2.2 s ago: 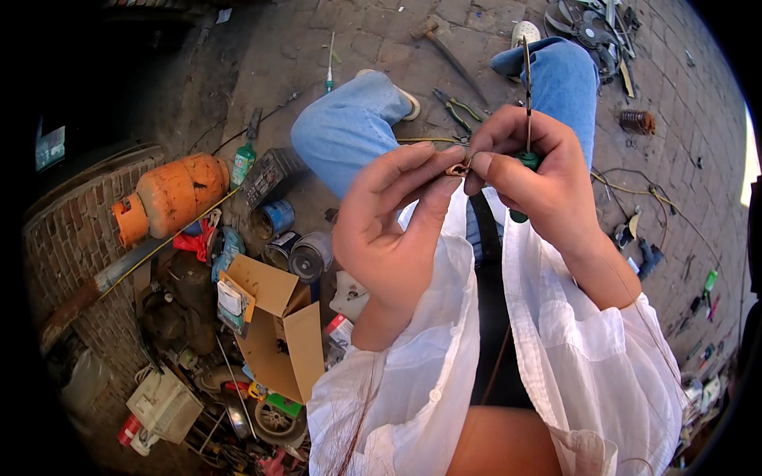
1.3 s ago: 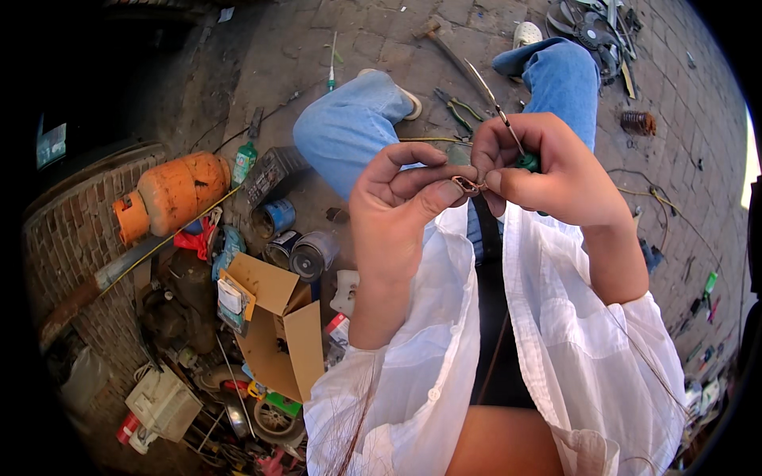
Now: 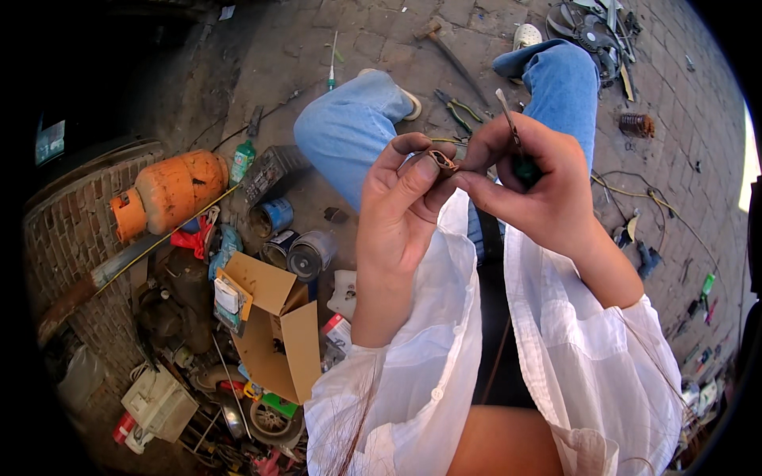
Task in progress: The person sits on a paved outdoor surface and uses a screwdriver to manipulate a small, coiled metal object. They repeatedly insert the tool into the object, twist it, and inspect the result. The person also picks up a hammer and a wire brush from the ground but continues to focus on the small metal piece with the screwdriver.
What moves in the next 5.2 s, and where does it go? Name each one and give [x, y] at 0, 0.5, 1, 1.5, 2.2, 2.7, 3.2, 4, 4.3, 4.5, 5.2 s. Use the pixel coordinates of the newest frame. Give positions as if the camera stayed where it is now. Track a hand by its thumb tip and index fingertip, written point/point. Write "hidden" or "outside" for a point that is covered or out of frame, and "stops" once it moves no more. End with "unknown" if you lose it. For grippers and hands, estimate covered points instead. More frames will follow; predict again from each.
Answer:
small coiled copper piece: [442, 161] [416, 150] [420, 153] [409, 145] [404, 135] [423, 146] [420, 152] [414, 158] [407, 159] [396, 155] [397, 166]
green-handled screwdriver: [518, 145] [492, 180] [488, 192] [465, 186] [459, 175] [474, 179] [479, 188] [474, 191] [467, 195] [456, 194] [459, 204]
left hand: [420, 164]/[416, 138] [411, 161]/[377, 142] [413, 164]/[378, 152] [401, 156]/[370, 152] [398, 141]/[371, 136] [425, 154]/[399, 127] [433, 162]/[415, 132] [416, 166]/[402, 144] [408, 166]/[396, 147] [395, 163]/[384, 144] [391, 173]/[381, 158]
right hand: [470, 182]/[481, 160] [500, 195]/[478, 164] [493, 197]/[462, 197] [468, 193]/[438, 185] [464, 183]/[436, 150] [476, 185]/[445, 189] [482, 195]/[451, 185] [480, 201]/[449, 208] [475, 202]/[444, 208] [460, 203]/[435, 199] [463, 213]/[436, 211]

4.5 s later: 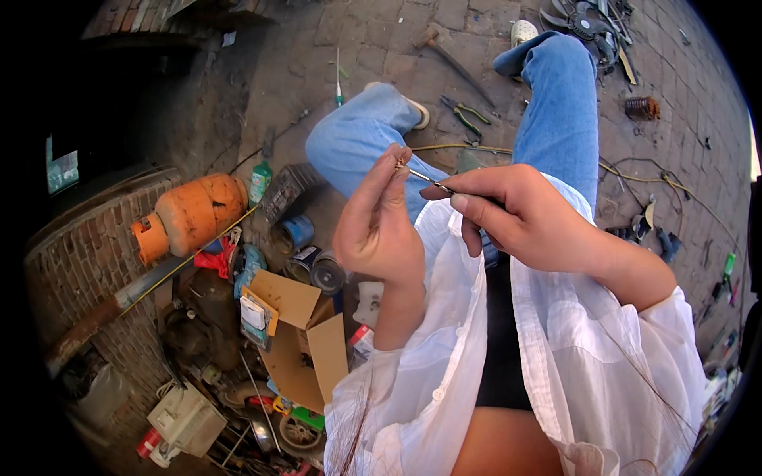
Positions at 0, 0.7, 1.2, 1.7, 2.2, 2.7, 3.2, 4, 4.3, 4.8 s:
small coiled copper piece: [398, 164] [399, 174] [394, 176] [398, 176] [392, 180] [394, 178] [390, 168] [395, 172] [412, 189] [422, 204]
green-handled screwdriver: [458, 195] [461, 204] [465, 206] [461, 206] [463, 213] [463, 211] [453, 197] [461, 166] [457, 175] [456, 179]
left hand: [398, 172]/[386, 155] [394, 181]/[382, 168] [392, 188]/[374, 172] [398, 183]/[381, 170] [392, 187]/[374, 175] [390, 186]/[375, 174] [385, 175]/[375, 161] [383, 185]/[377, 158] [407, 204]/[395, 181] [418, 209]/[408, 196]
right hand: [462, 204]/[439, 202] [465, 212]/[440, 214] [476, 215]/[446, 218] [469, 216]/[442, 217] [473, 222]/[443, 222] [474, 219]/[443, 221] [460, 209]/[433, 194] [439, 186]/[427, 184] [433, 194]/[428, 200] [438, 194]/[433, 202]

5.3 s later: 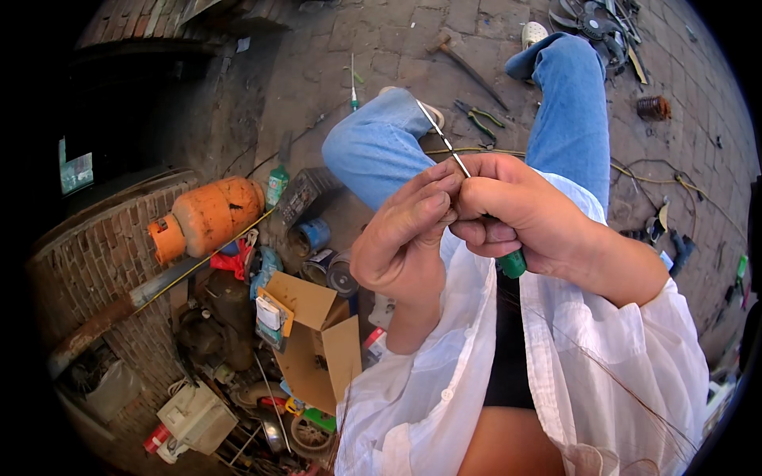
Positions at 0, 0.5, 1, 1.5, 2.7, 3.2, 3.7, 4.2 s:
small coiled copper piece: [439, 199] [445, 195] [453, 198] [432, 185] [454, 183] [440, 179] [438, 180] [449, 172]
green-handled screwdriver: [470, 180] [484, 163] [486, 162] [487, 165] [493, 156] [490, 159] [509, 152] [502, 153]
left hand: [446, 212]/[436, 200] [436, 211]/[427, 192] [447, 212]/[440, 195] [420, 194]/[414, 169] [447, 187]/[437, 166] [443, 192]/[437, 172] [424, 182]/[428, 161] [426, 183]/[430, 156]
right hand: [455, 202]/[459, 209] [463, 202]/[455, 203] [466, 208]/[467, 205] [462, 207]/[462, 199] [475, 188]/[462, 188] [477, 199]/[470, 201] [479, 187]/[477, 183] [462, 182]/[468, 176]

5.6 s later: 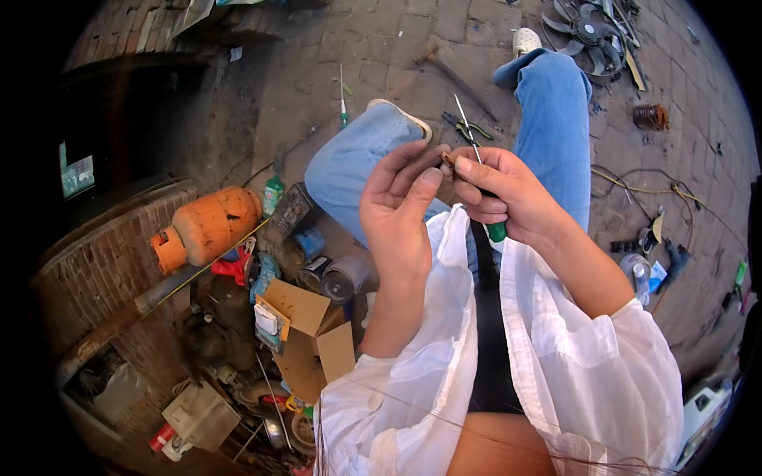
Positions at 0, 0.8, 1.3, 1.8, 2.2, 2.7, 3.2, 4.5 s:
small coiled copper piece: [448, 158] [367, 81] [391, 71] [412, 71] hidden hidden hidden hidden
green-handled screwdriver: [480, 163] [434, 85] [440, 101] [442, 85] stops
rusty hammer with dark handle: [455, 80] [455, 80] [455, 80] [456, 78] [447, 72] [434, 68] [437, 67] [438, 59]
left hand: [433, 174]/[416, 143] [362, 83]/[361, 75] [391, 70]/[389, 70] [404, 66]/[401, 61] [406, 80]/[404, 79] [408, 92]/[405, 92] [408, 91]/[405, 93] [414, 69]/[409, 62]
right hand: [465, 156]/[447, 174] [424, 87]/[422, 94] [449, 105]/[453, 91] [465, 93]/[476, 86] [456, 86]/[460, 89] [441, 84]/[450, 94] [444, 81]/[455, 90] [417, 65]/[420, 61]

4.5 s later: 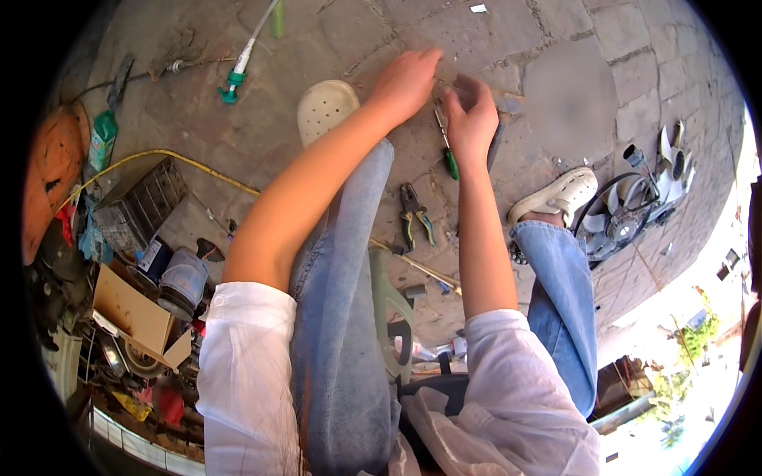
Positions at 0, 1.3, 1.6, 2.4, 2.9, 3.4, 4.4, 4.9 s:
small coiled copper piece: hidden [394, 127] [407, 118] stops
green-handled screwdriver: [446, 145] [446, 145] [451, 143] [425, 161] [424, 161] [424, 149] [437, 147] [427, 146]
left hand: [434, 77]/[439, 57] [393, 124]/[386, 113] [402, 117]/[397, 108] stops
right hand: [449, 91]/[460, 83] [420, 194]/[440, 190] [451, 160]/[467, 154] [425, 171]/[427, 155] [426, 170]/[426, 155] [423, 159]/[425, 144] [439, 150]/[438, 148] [424, 149]/[425, 145]

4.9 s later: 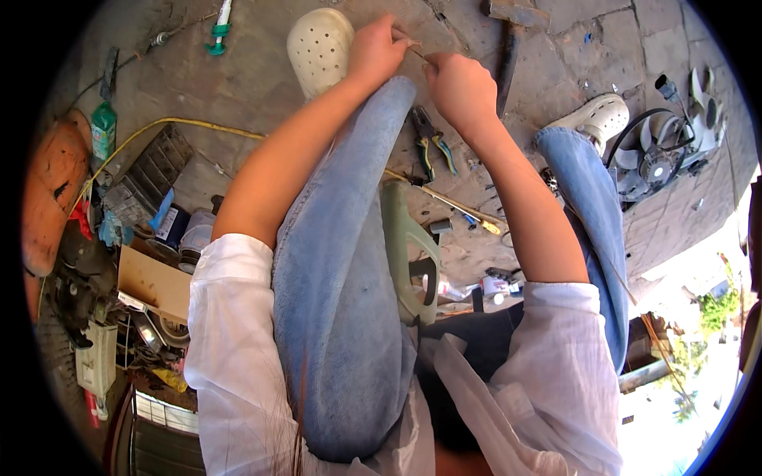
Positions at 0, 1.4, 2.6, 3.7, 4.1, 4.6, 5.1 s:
small coiled copper piece: [412, 44] [412, 43] [415, 42] [415, 44] [413, 42] [424, 58] [393, 33]
green-handled screwdriver: [433, 64] [452, 68] [447, 65] [436, 70] [433, 72] [454, 58] [446, 44]
left hand: [408, 42]/[400, 35] [408, 41]/[401, 35] [409, 42]/[400, 34] [410, 41]/[403, 34] [410, 41]/[402, 32] [413, 60]/[406, 49] [381, 41]/[367, 26]
right hand: [432, 69]/[433, 66] [449, 65]/[443, 74] [446, 64]/[448, 63] [413, 83]/[414, 84] [432, 80]/[433, 75] [437, 63]/[438, 63] [433, 57]/[427, 50]

